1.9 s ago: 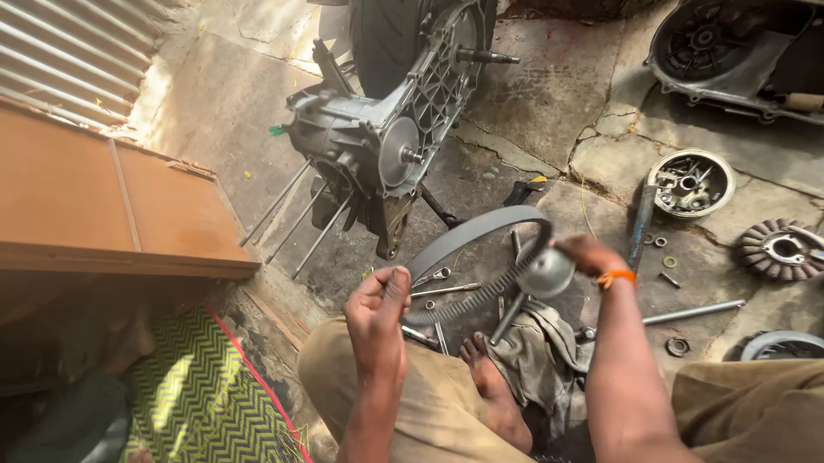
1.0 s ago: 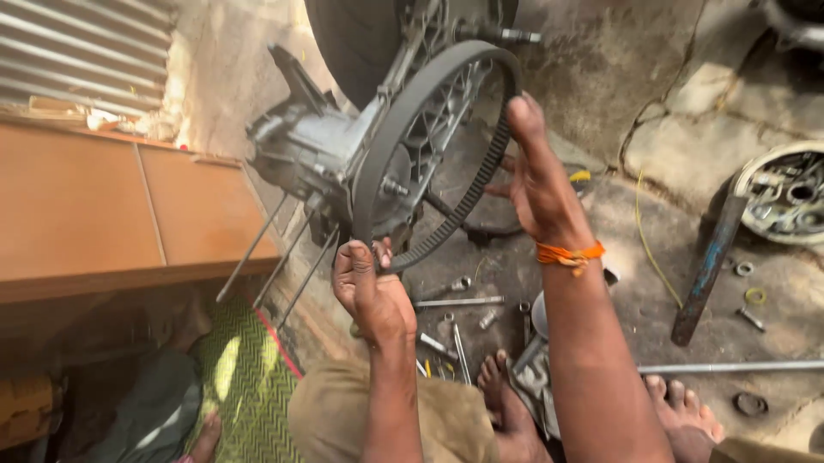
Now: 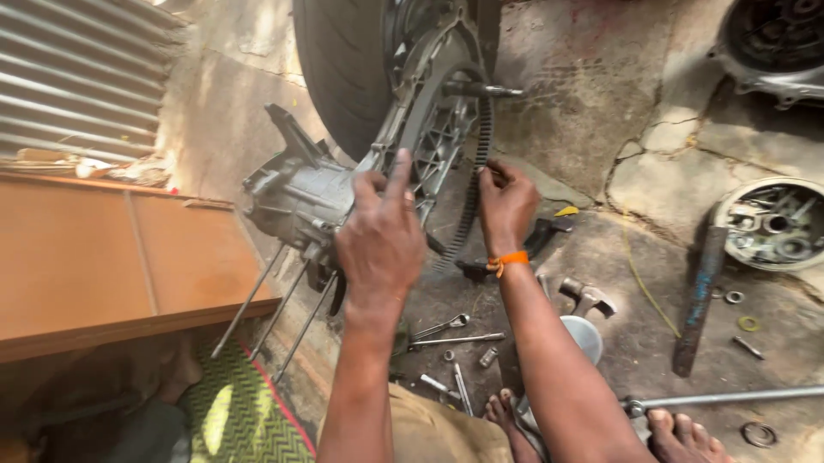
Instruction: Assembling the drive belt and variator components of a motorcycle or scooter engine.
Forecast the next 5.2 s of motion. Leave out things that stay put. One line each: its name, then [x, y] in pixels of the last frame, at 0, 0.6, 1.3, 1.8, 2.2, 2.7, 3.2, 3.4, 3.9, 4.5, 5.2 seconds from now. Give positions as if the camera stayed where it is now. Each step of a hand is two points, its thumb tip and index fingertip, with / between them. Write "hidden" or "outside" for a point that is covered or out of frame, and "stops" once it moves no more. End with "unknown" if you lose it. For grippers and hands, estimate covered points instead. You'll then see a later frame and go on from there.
black toothed drive belt: [425, 116] [441, 120] [438, 132] [429, 146] [399, 187] [401, 169] [397, 170] [401, 169] [395, 171] [383, 151] [383, 151]
finned silver variator pulley plate: [582, 340] [582, 340] [582, 340] [582, 340] [536, 330] [411, 291] [326, 273] [319, 265] [344, 247] [354, 247] [386, 234]
left hand: [408, 191]/[403, 154] [408, 206]/[415, 183] [409, 226]/[414, 195] [417, 250]/[410, 215] [388, 237]/[370, 194] [396, 249]/[384, 207] [384, 242]/[383, 207] [398, 248]/[388, 209] [403, 255]/[384, 215] [346, 256]/[339, 236] [363, 255]/[359, 247]
right hand: [488, 166]/[493, 157] [453, 195]/[459, 173] [453, 218]/[467, 190] [486, 221]/[501, 211] [560, 307]/[572, 275] [482, 264]/[496, 239] [400, 265]/[417, 237] [391, 267]/[422, 210] [400, 273]/[416, 211] [415, 275]/[426, 219] [415, 268]/[430, 217]

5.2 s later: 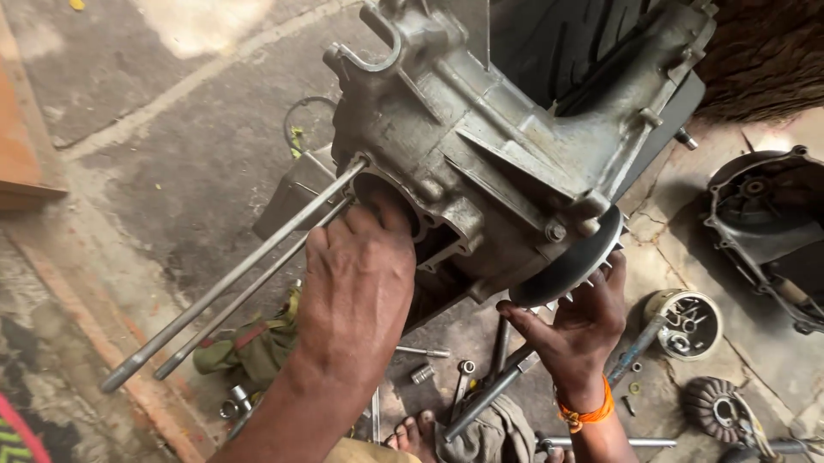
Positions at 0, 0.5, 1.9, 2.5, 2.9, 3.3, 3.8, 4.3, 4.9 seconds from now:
finned silver variator pulley plate: [573, 265] [581, 270] [574, 264] [576, 267] [580, 267] [584, 268] [602, 236] [584, 222] [586, 220]
left hand: [375, 240]/[370, 221] [376, 234]/[367, 210] [379, 240]/[373, 226] [371, 239]/[370, 237] [377, 239]/[372, 225] [376, 247]/[372, 231] [385, 194]/[381, 171] [418, 176]/[426, 149] [441, 175]/[423, 155]
right hand: [507, 309]/[552, 244] [500, 302]/[541, 269] [513, 317]/[633, 202] [500, 306]/[632, 202] [497, 302]/[634, 202] [498, 302]/[647, 200] [544, 305]/[725, 181] [589, 298]/[720, 182] [628, 294]/[704, 182]

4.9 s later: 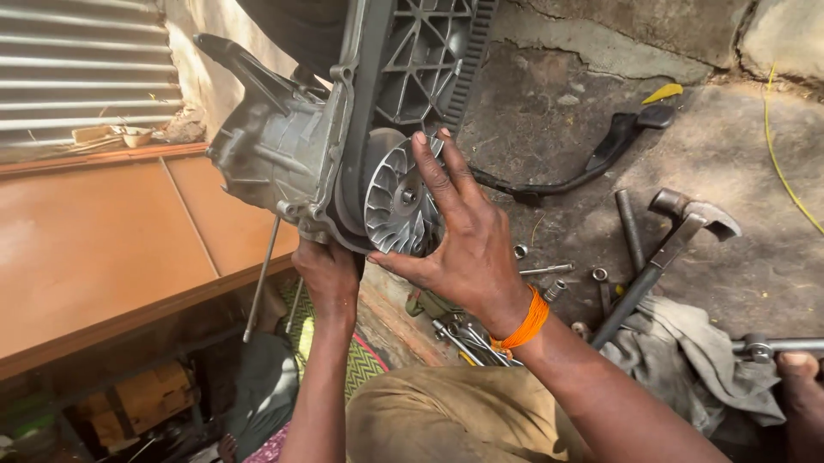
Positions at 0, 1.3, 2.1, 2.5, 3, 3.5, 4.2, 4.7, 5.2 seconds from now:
finned silver variator pulley plate: [404, 197] [395, 199] [388, 201] [376, 225] [492, 192] [498, 226] [471, 241] [463, 229] [464, 235]
left hand: [330, 220]/[327, 210] [336, 229]/[316, 210] [334, 233]/[333, 233] [339, 238]/[331, 222] [339, 234]/[337, 224] [333, 233]/[325, 223] [324, 232]/[317, 226] [340, 229]/[331, 220] [329, 230]/[322, 221]
right hand: [372, 268]/[420, 134] [417, 258]/[374, 182] [397, 267]/[372, 165] [384, 278]/[382, 167] [481, 255]/[517, 192] [489, 251]/[516, 195] [471, 256]/[478, 229] [468, 235]/[477, 200] [470, 222]/[469, 205]

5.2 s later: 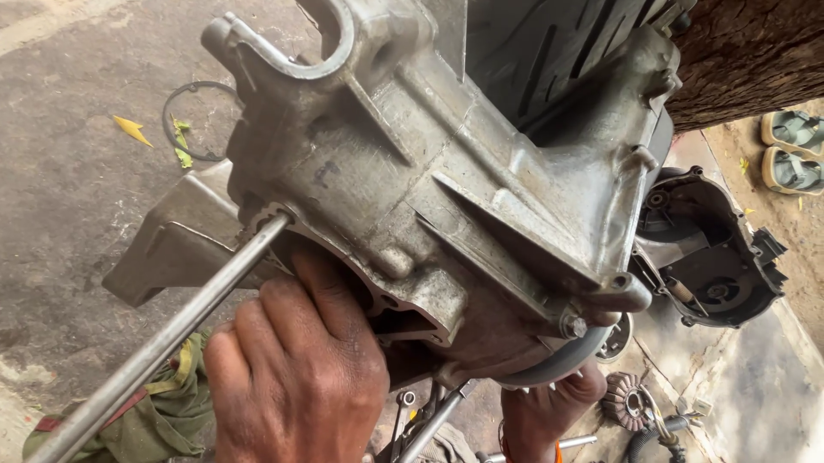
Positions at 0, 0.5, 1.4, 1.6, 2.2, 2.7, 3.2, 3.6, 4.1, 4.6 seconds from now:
finned silver variator pulley plate: [561, 363] [555, 354] [537, 288] [539, 269] [581, 250] [581, 250] [581, 250] [581, 250] [593, 227] [585, 235]
claw hammer: [433, 424] [433, 424] [433, 424] [433, 424] [433, 424] [450, 390] [403, 332] [453, 350] [486, 327] [480, 336]
short steel socket: [368, 412] [368, 412] [368, 412] [368, 412] [368, 412] [368, 412] [414, 365] [453, 326] [562, 265] [552, 269]
left hand: [315, 274]/[274, 240] [314, 275]/[265, 237] [339, 249]/[309, 231] [345, 236]/[322, 216] [359, 233]/[330, 190] outside [307, 361]/[299, 337] [479, 344]/[459, 304] [574, 284]/[599, 276] [569, 291]/[595, 270]
right hand: [500, 341]/[526, 326] [499, 337]/[515, 333] [508, 306]/[524, 283] [518, 295]/[539, 265] [593, 307]/[611, 292] [474, 347]/[490, 351] [404, 334]/[405, 342] [479, 326]/[461, 340] [539, 333]/[498, 335] [567, 356]/[523, 359]

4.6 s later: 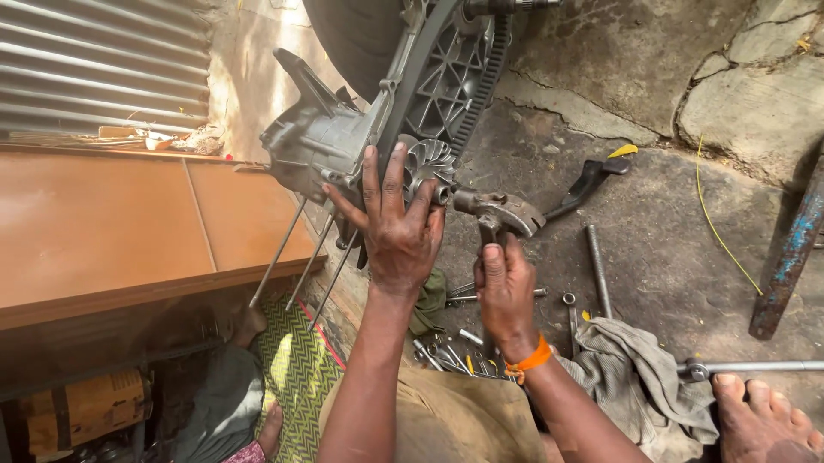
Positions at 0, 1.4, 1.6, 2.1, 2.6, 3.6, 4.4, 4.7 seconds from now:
finned silver variator pulley plate: [429, 167] [425, 172] [425, 169] [409, 184] [414, 182] [412, 213] stops
claw hammer: [491, 244] [507, 261] [532, 252] [532, 253] [509, 251] [592, 225] hidden hidden
short steel socket: [440, 194] [436, 198] [435, 198] [422, 218] [427, 203] [416, 247] [528, 339] [528, 339]
left hand: [437, 206]/[436, 187] [436, 208]/[433, 190] [437, 208]/[434, 194] [422, 224]/[417, 210] [421, 204]/[417, 196] [424, 239]/[414, 239] [487, 325]/[477, 320] [375, 288]/[290, 249]
right hand: [489, 245]/[480, 255] [527, 256]/[505, 256] [540, 248]/[518, 253] [539, 248]/[519, 256] [503, 252]/[489, 254] [576, 218]/[600, 219] [530, 235]/[546, 214] [481, 255]/[476, 208]

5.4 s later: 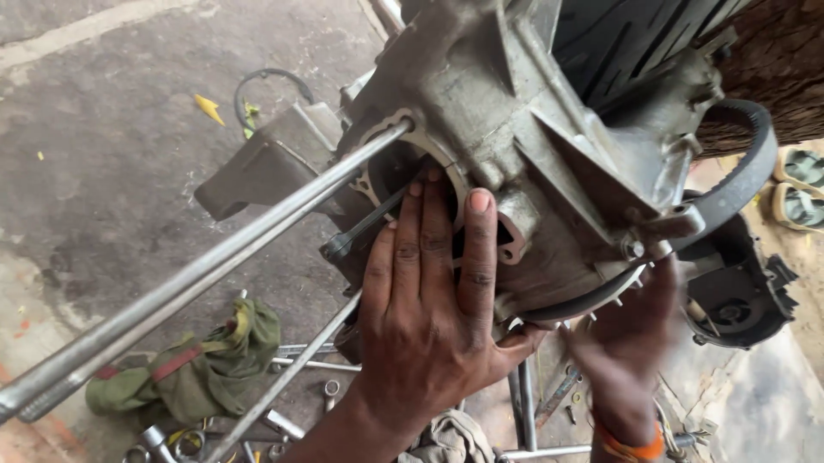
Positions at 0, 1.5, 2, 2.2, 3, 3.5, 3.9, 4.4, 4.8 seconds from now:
black toothed drive belt: [744, 174] [744, 174] [744, 174] [744, 174] [686, 235] [667, 255] [662, 271] [709, 347] [709, 347]
finned silver variator pulley plate: [595, 300] [581, 276] [577, 280] [594, 299] [583, 317] [567, 304] [572, 326] [601, 319] [566, 253]
left hand: [568, 320]/[475, 193] [544, 300]/[439, 203] [534, 291]/[433, 202] [553, 317]/[443, 213] [514, 338]/[507, 323] [495, 323]/[491, 322] [520, 342]/[488, 302] [503, 321]/[487, 325] [380, 338]/[367, 311]
right hand: [563, 322]/[671, 235] [619, 263]/[633, 243] [494, 322]/[644, 251] [510, 328]/[659, 244] [664, 217]/[682, 194] [657, 238]/[659, 216] [639, 265]/[671, 244] [539, 338]/[686, 285] [704, 378]/[769, 362]

